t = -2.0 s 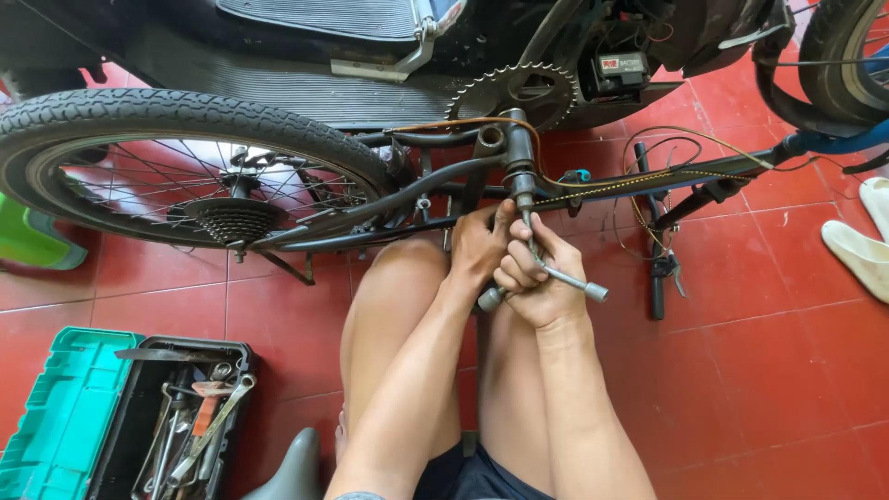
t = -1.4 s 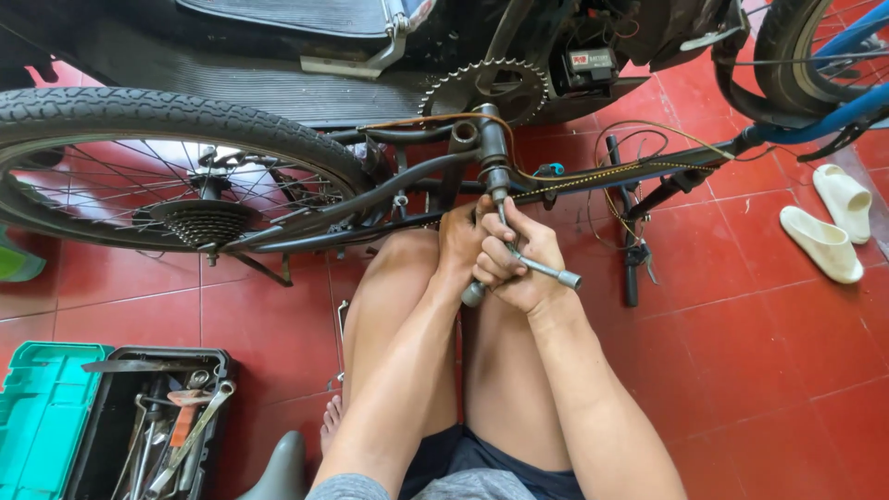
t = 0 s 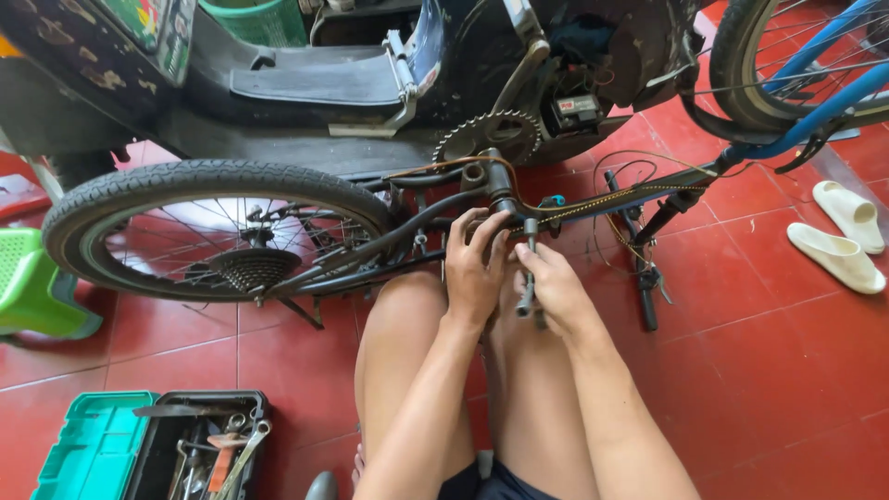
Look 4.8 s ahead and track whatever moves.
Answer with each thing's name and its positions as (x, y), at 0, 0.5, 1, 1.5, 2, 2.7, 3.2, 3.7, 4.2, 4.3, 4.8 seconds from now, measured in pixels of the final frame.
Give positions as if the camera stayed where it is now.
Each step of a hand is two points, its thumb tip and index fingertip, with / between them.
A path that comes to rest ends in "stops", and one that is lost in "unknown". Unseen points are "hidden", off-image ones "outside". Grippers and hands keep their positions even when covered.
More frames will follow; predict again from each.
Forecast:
Y-shaped socket wrench: (529, 278) (505, 283) (501, 294) (508, 296) (524, 271) (529, 261) (525, 266) (526, 264) (528, 266) stops
left hand: (504, 232)/(506, 210) (511, 212)/(507, 207) (506, 226)/(505, 215) (503, 229)/(501, 218) (500, 235)/(497, 227) (498, 236)/(500, 228) (505, 233)/(498, 229) (496, 237)/(504, 220) (496, 249)/(500, 236) (498, 248)/(499, 234) (503, 253)/(503, 236)
right hand: (524, 246)/(511, 260) (507, 265)/(497, 269) (500, 264)/(497, 275) (495, 271)/(492, 274) (501, 252)/(508, 230) (512, 242)/(512, 234) (514, 244)/(509, 238) (506, 242)/(508, 234) (505, 242)/(512, 236) stops

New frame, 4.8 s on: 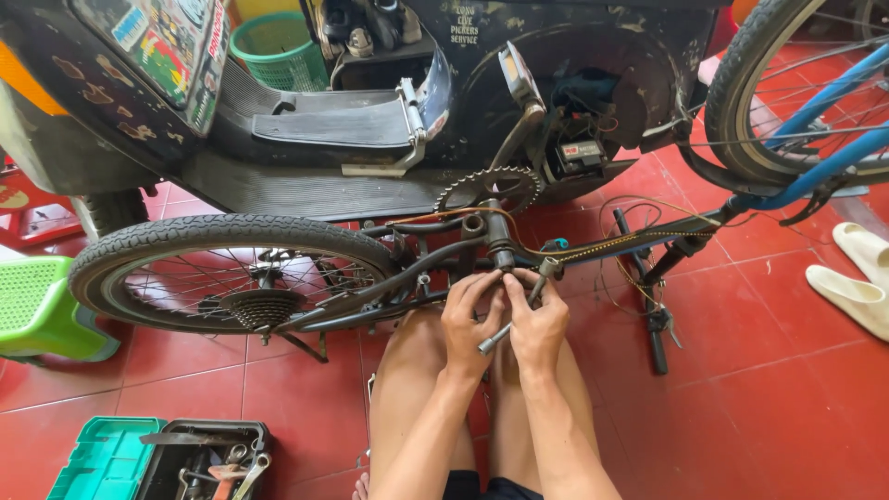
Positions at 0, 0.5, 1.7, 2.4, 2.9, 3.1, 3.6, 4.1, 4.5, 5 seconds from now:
Y-shaped socket wrench: (528, 306) (526, 303) (500, 341) (471, 375) (485, 392) (484, 393) (493, 396) (482, 399) stops
left hand: (501, 289)/(500, 274) (496, 295)/(496, 274) (483, 334)/(491, 321) (443, 366)/(434, 359) (436, 407)/(438, 405) (435, 400)/(433, 396) (425, 395)/(419, 390) (399, 399)/(391, 394) (388, 407)/(380, 400) (384, 408)/(375, 402)
right hand: (506, 281)/(511, 276) (502, 278)/(509, 276) (492, 327)/(489, 317) (465, 362)/(464, 365) (481, 394)/(479, 393) (484, 392)/(478, 390) (492, 392)/(494, 393) (439, 402)/(445, 402) (428, 409)/(441, 409) (400, 404)/(405, 398)

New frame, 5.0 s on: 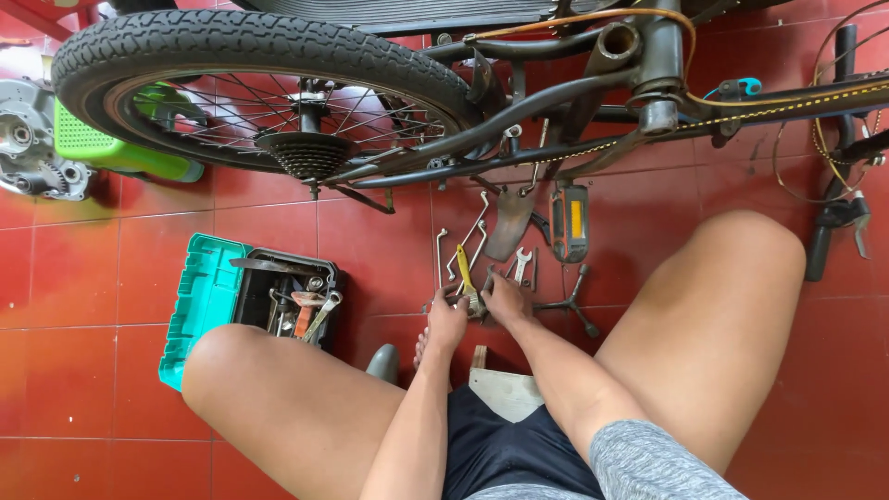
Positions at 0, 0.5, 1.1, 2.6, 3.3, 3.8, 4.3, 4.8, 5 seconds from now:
yellow-handled brush: (467, 278) (457, 270) (552, 294) (753, 190) (684, 220) (715, 231) (691, 233) (672, 220) (653, 216)
black and orange pedal with yellow reflector: (569, 222) (569, 222) (569, 222) hidden (576, 211) (578, 217) (583, 219) stops
left hand: (465, 297)/(456, 287) (446, 282)/(435, 286) (477, 240)/(496, 279) (698, 175)/(678, 117) (601, 219)/(581, 174) (603, 218)/(577, 179) (607, 217)/(580, 181) (609, 229)/(577, 185) (617, 241)/(571, 183)
right hand: (481, 293)/(488, 288) (449, 301)/(456, 292) (529, 311)/(522, 289) (729, 180)/(739, 135) (657, 211)/(663, 195) (682, 195)/(692, 190) (663, 199)/(665, 195) (641, 193)/(642, 188) (614, 207)/(618, 200)

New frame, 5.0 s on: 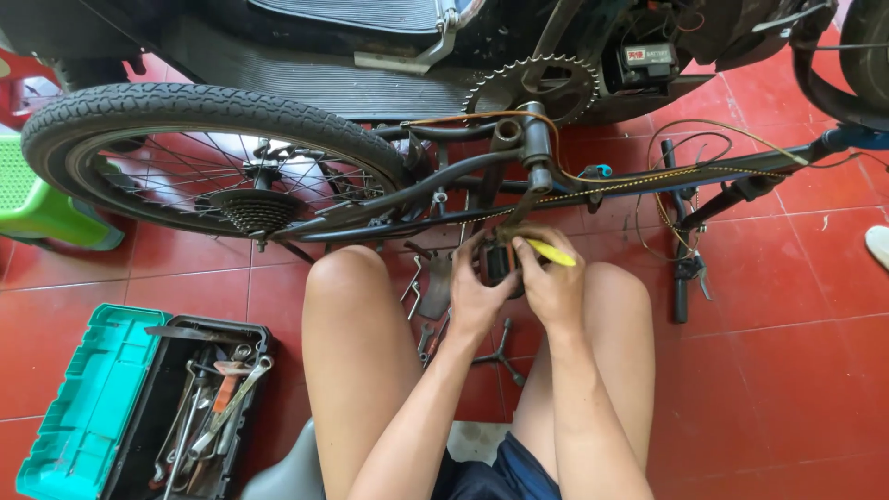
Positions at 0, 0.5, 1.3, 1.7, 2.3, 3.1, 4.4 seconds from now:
yellow-handled brush: (542, 249) (548, 243) (572, 251) (542, 280) (529, 285) (673, 266) (750, 306)
bicycle crankset with toothed chainring: (531, 97) (531, 97) (531, 97) (531, 97) (531, 97) (523, 99) (501, 102)
black and orange pedal with yellow reflector: (500, 261) (507, 267) (505, 266) (492, 267) (503, 260) (511, 267) (407, 224)
left hand: (522, 274)/(483, 232) (508, 259)/(487, 246) (479, 245)/(482, 251) (482, 249)/(496, 250) (486, 249)/(487, 252) (567, 138)/(535, 64) (434, 100)/(418, 89)
right hand: (514, 243)/(515, 238) (519, 243)/(524, 237) (534, 252)/(539, 243) (516, 281)/(513, 269) (516, 299)/(498, 295) (643, 260)/(647, 240) (722, 293)/(737, 275)

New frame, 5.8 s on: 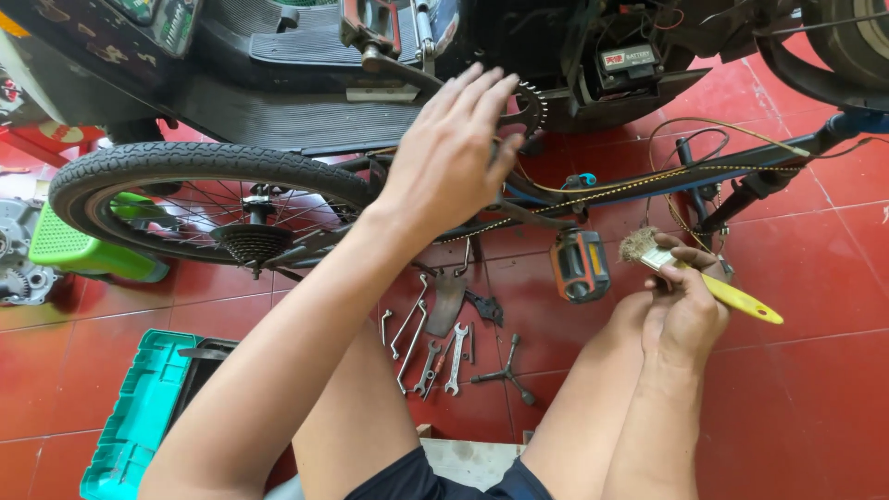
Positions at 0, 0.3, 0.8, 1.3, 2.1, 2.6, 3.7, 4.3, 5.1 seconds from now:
yellow-handled brush: (704, 282) (709, 282) (712, 283) (717, 290) (697, 271) (560, 70) (637, 105) hidden hidden
bicycle crankset with toothed chainring: (493, 118) (495, 113) (480, 112) (487, 115) (495, 113) (517, 102) (514, 106) (492, 124) (465, 148)
black and orange pedal with yellow reflector: (579, 265) (582, 263) (595, 255) (642, 223) (442, 240) (451, 234) stops
left hand: (515, 139)/(508, 76) (570, 133)/(538, 60) (538, 130)/(507, 58) (471, 99)/(435, 53) (432, 119)/(431, 96) (508, 92)/(507, 72) (471, 111)/(451, 75) (419, 333)/(429, 337) (332, 263)/(340, 255)
right hand: (674, 273)/(687, 255) (679, 274)/(691, 256) (684, 275)/(694, 257) (680, 274)/(688, 255) (670, 266)/(676, 248) (588, 100)/(557, 22) (622, 128)/(623, 114) (543, 274)/(541, 273) (555, 297)/(530, 268)

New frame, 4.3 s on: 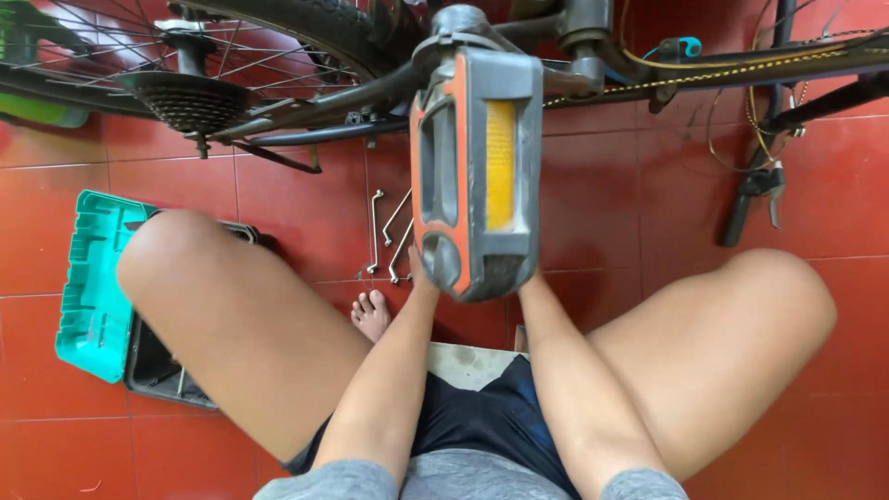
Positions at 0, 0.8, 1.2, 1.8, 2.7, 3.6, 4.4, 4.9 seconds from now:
left hand: (423, 228)/(434, 232) (313, 135)/(326, 124) outside outside outside outside outside outside
right hand: (581, 171)/(578, 169) (607, 209)/(580, 167) outside outside outside outside outside outside

